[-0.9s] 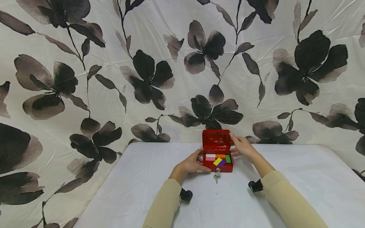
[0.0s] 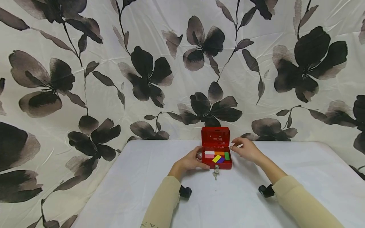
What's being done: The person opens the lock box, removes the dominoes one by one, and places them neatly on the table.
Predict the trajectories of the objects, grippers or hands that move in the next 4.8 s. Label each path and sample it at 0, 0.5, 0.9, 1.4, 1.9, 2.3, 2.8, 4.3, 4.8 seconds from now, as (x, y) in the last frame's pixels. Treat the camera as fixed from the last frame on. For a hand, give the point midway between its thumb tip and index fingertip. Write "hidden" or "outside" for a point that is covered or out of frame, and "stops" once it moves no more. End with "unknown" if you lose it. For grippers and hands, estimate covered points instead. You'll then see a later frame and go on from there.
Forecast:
right hand: (225, 145) (222, 150) (219, 155) (216, 158) stops

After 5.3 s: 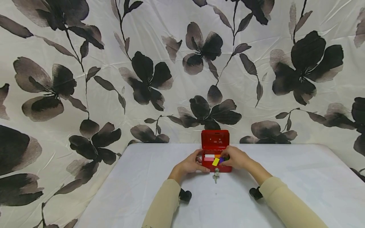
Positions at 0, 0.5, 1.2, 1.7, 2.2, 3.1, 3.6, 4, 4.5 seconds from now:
purple domino: (222, 160) (224, 158) (228, 155) (235, 154) (238, 156) (236, 158) stops
right hand: (215, 161) (216, 159) (220, 156) (226, 155) (230, 157) stops

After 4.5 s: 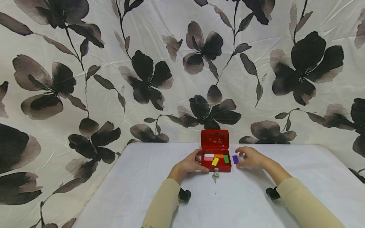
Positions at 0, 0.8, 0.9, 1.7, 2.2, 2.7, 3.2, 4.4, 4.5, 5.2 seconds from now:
right hand: (229, 159) (223, 155) (222, 156) (218, 159) (218, 160) (216, 160) (218, 161) (216, 160) (216, 159) (219, 154)

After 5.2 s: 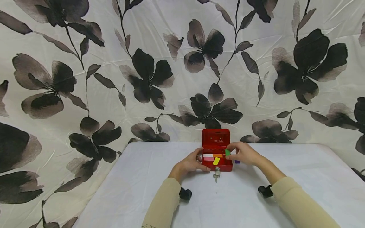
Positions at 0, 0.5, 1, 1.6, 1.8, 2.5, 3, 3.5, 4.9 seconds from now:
green domino: (228, 153) (235, 153) (241, 155) (243, 156) stops
right hand: (220, 153) (227, 154) (234, 156) (236, 158) (236, 158) (236, 158) (235, 158) (238, 158) (231, 157)

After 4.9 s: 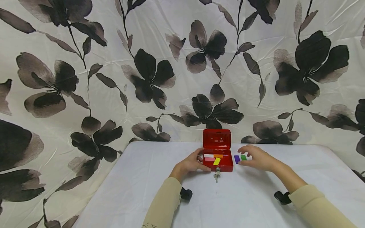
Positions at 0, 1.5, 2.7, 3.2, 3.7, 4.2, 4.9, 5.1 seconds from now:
right hand: (232, 157) (216, 157) (211, 162) (210, 161) (210, 161) (210, 160) (210, 156) (211, 156)

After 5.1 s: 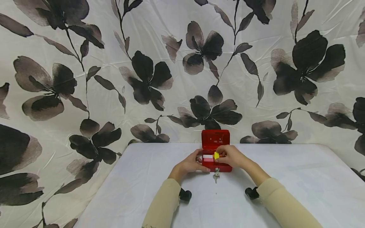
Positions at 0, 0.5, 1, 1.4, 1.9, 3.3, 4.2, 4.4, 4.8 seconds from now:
yellow domino: (217, 155) (220, 155) (225, 155) (231, 155) (240, 155) (251, 157) stops
right hand: (210, 156) (212, 156) (218, 156) (224, 156) (231, 156) (243, 158) stops

